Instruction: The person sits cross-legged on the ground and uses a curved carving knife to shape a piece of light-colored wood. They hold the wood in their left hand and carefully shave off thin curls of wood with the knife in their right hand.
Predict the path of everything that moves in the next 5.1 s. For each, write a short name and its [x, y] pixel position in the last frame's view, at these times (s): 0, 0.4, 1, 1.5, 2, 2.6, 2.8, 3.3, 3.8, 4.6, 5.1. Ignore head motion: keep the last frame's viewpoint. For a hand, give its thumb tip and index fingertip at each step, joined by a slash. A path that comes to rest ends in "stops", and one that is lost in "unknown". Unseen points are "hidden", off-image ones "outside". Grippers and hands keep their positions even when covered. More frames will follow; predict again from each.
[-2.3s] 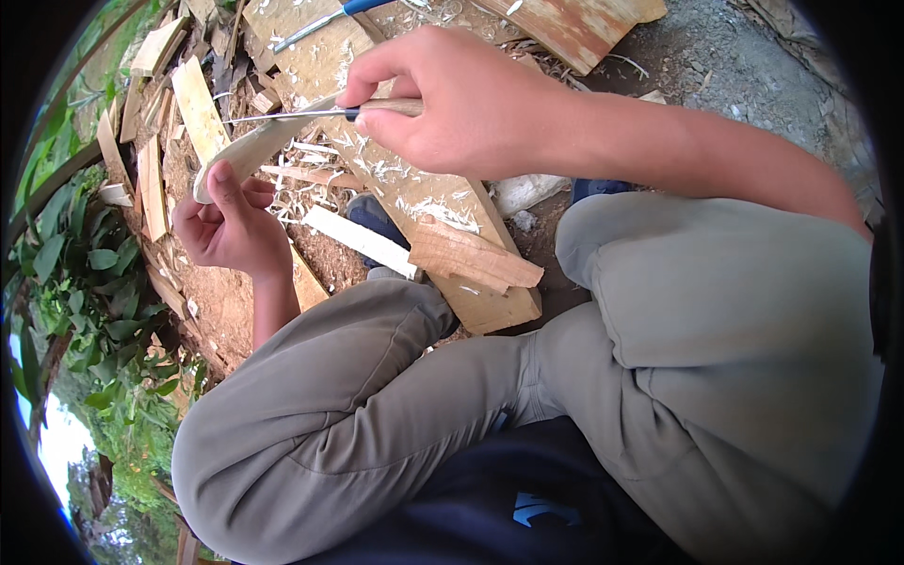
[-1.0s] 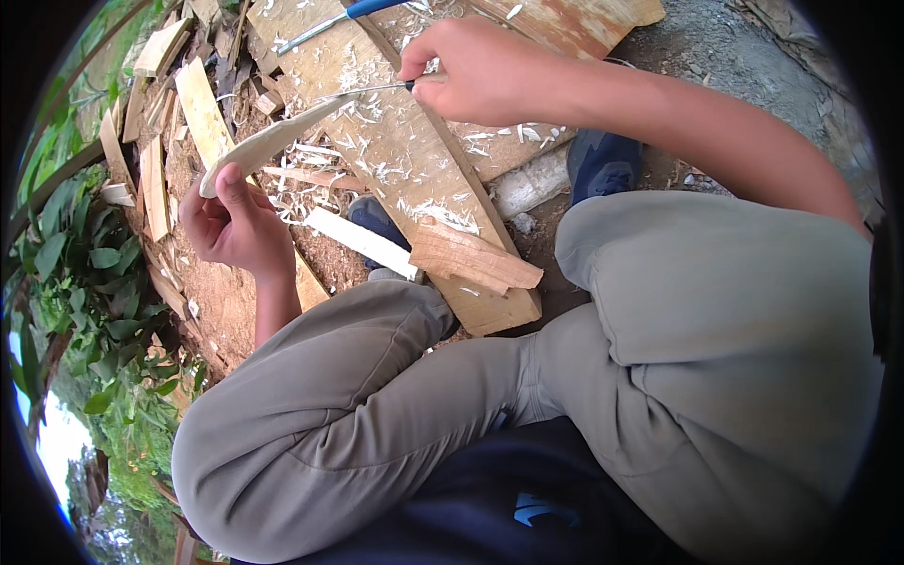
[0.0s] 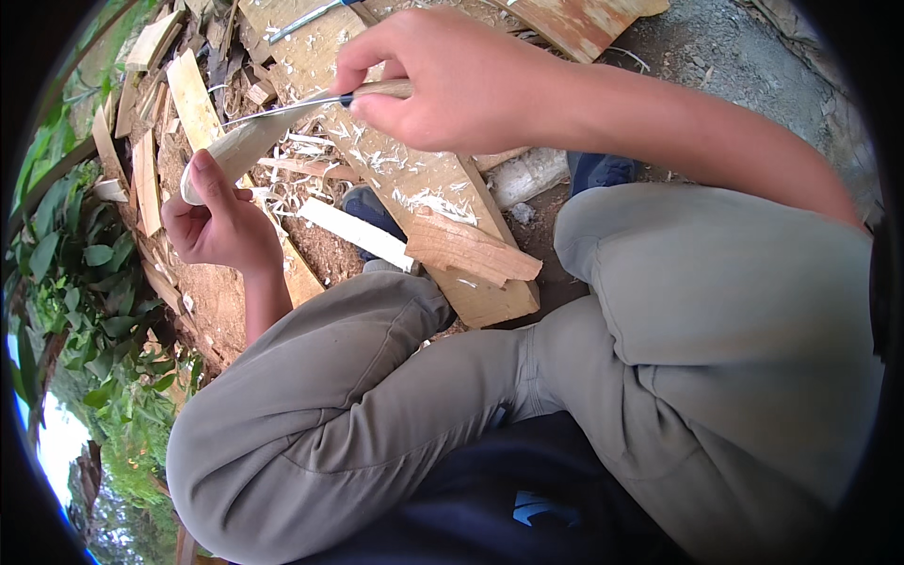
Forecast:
curved carving knife with wooden handle: [340, 99] [371, 85] [375, 90] [382, 85] [367, 101] [388, 84] [376, 87] [386, 83] [390, 82] [352, 99] [364, 95]
right hand: [372, 107]/[362, 91] [402, 96]/[383, 83] [392, 100]/[382, 86] [405, 93]/[398, 81] [407, 98]/[397, 85] [406, 91]/[399, 79] [412, 91]/[405, 79] [400, 92]/[393, 81] [410, 94]/[407, 84] [384, 100]/[369, 86] [404, 98]/[395, 89]

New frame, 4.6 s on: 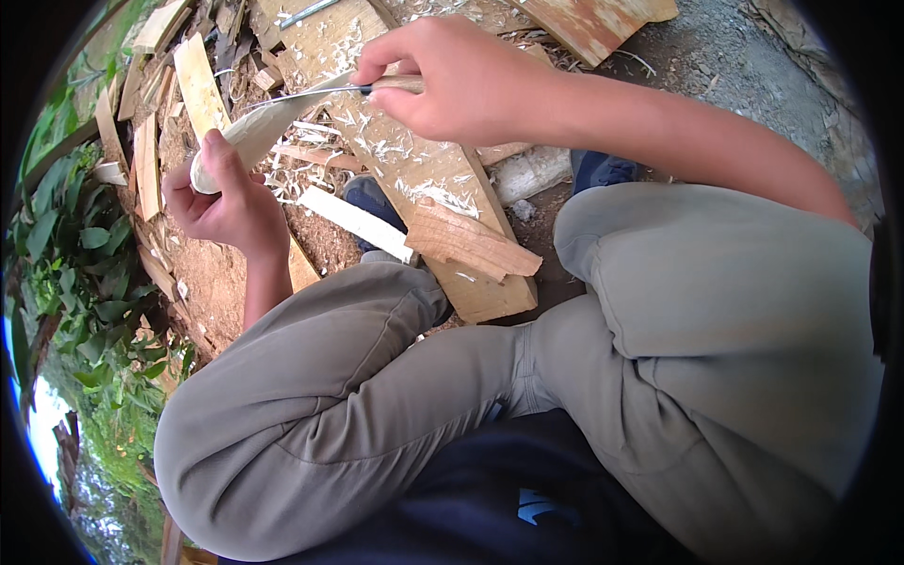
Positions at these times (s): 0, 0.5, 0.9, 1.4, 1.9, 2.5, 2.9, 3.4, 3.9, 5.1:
curved carving knife with wooden handle: [359, 89] [370, 86] [349, 88] [352, 101] [353, 94] [404, 67] [408, 73] [408, 65] [407, 24] [391, 78]
left hand: [209, 132]/[205, 162] [221, 143]/[213, 158] [229, 144]/[218, 152] [208, 140]/[185, 167] [218, 137]/[194, 166] [227, 139]/[198, 166] [231, 146]/[202, 169] [217, 141]/[193, 164] [229, 144]/[206, 149] [238, 158]/[203, 149]
right hand: [390, 91]/[375, 76] [410, 90]/[400, 81] [382, 91]/[372, 77] [384, 110]/[373, 97] [403, 99]/[377, 89] [418, 73]/[408, 63] [402, 84]/[385, 68] [422, 72]/[416, 60] [429, 24]/[424, 26] [400, 85]/[400, 75]

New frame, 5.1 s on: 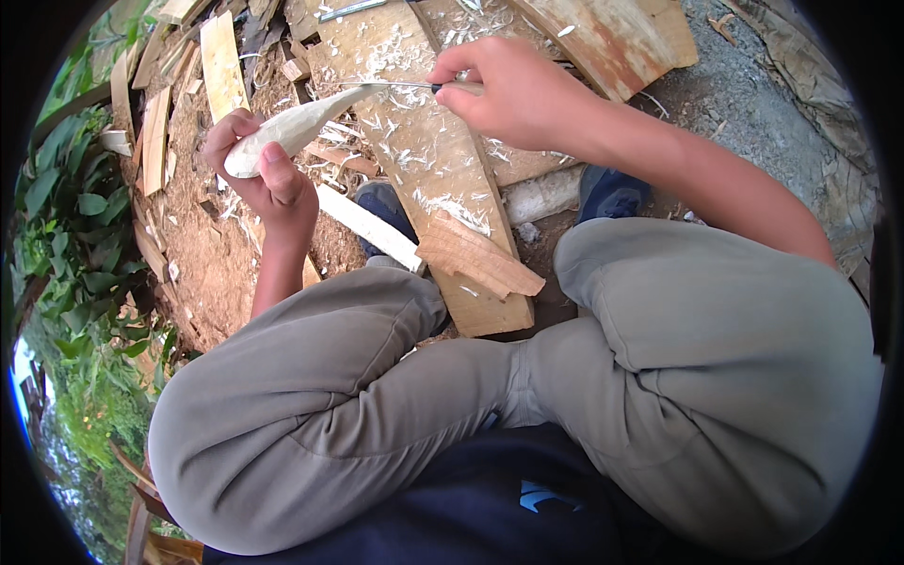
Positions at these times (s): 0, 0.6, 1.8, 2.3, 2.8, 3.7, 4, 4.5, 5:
curved carving knife with wooden handle: [431, 88] [425, 84] [434, 86] [442, 88] [412, 95] [399, 99] [416, 93] [427, 92] [440, 92]
left hand: [269, 140]/[232, 125] [278, 145]/[241, 128] [264, 140]/[242, 136] [257, 138]/[239, 131] [261, 134]/[242, 133] [256, 138]/[251, 142] [273, 134]/[261, 142] [275, 137]/[262, 144] [252, 129]/[251, 137]

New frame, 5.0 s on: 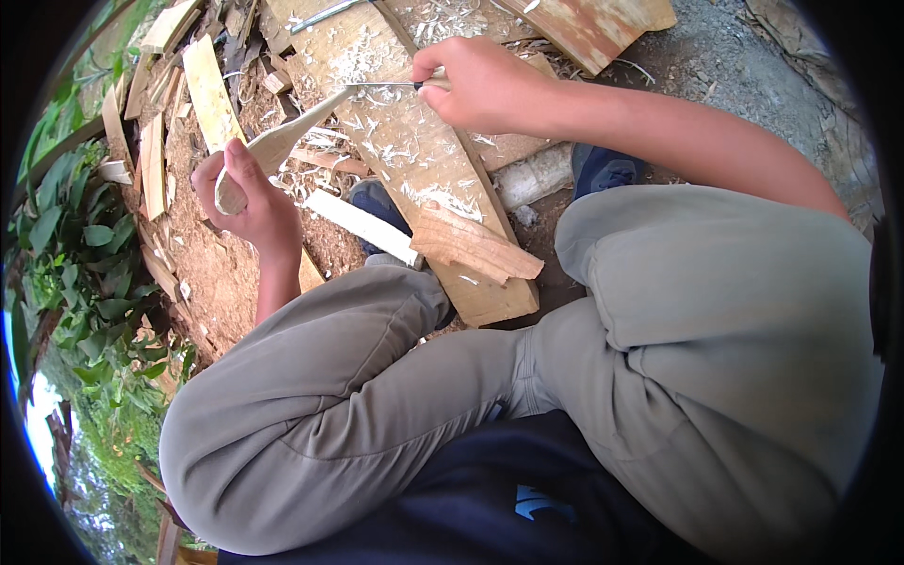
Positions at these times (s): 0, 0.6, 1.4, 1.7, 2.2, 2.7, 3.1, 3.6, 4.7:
curved carving knife with wooden handle: [412, 85] [401, 87] [345, 102] [347, 102] [380, 98] [371, 108] [379, 118] [410, 94] [365, 102]
left hand: [234, 145]/[235, 152] [226, 147]/[227, 165] [276, 141]/[240, 150] [270, 135]/[234, 149] [257, 135]/[231, 151] [251, 138]/[223, 154] [228, 135]/[212, 156] [231, 133]/[211, 153] [243, 128]/[217, 149]
right hand: [425, 94]/[419, 81] [417, 94]/[410, 80] [391, 105]/[379, 95] [391, 108]/[381, 99] [392, 108]/[384, 98] [404, 117]/[392, 103] [402, 127]/[392, 110] [418, 111]/[410, 96] [375, 119]/[370, 103]

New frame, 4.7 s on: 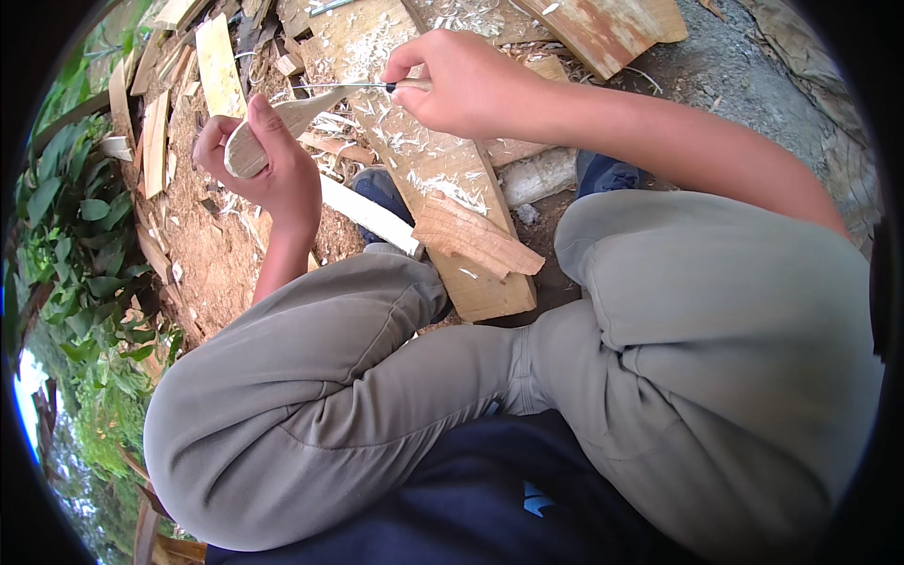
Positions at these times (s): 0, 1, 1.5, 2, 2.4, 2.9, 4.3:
carved wooden spoon: [292, 117] [308, 123] [310, 117] [308, 122] [305, 120] [285, 125] [125, 140]
curved carving knife with wooden handle: [383, 86] [357, 94] [370, 91] [412, 82] [415, 79] [397, 95] [389, 45]
left hand: [258, 101]/[229, 120] [315, 127]/[298, 129] [304, 120]/[291, 119] [289, 115]/[283, 116] [285, 114]/[280, 118] [257, 108]/[236, 117] [51, 184]/[60, 173]
right hand: [392, 104]/[386, 89] [416, 89]/[401, 86] [412, 98]/[396, 85] [411, 99]/[401, 86] [420, 89]/[405, 76] [425, 97]/[416, 85] [410, 23]/[390, 9]

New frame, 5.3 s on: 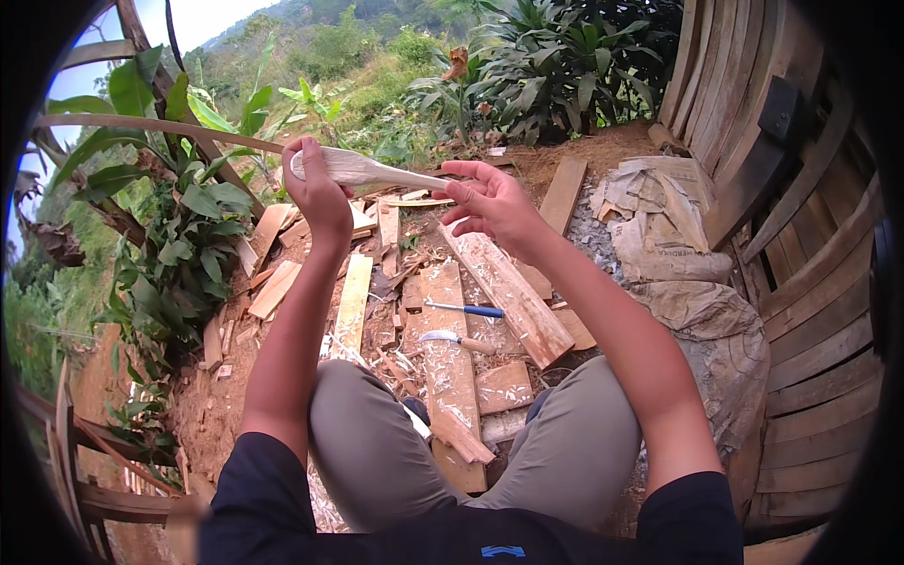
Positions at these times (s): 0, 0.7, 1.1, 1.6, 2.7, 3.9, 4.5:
carved wooden spoon: [367, 172] [482, 178] [491, 200] [466, 186] [487, 193] [489, 209] [453, 187]
left hand: [307, 137]/[317, 140] [444, 183]/[443, 176] [465, 231]/[459, 216] [416, 190]/[418, 190] [437, 196]/[443, 199] [452, 228]/[449, 223] [408, 188]/[407, 189]
right hand: [453, 181]/[452, 171] [498, 148]/[497, 169] [502, 168]/[508, 186] [513, 169]/[515, 176] [502, 173]/[505, 186] [495, 196]/[498, 198] [510, 185]/[520, 159]

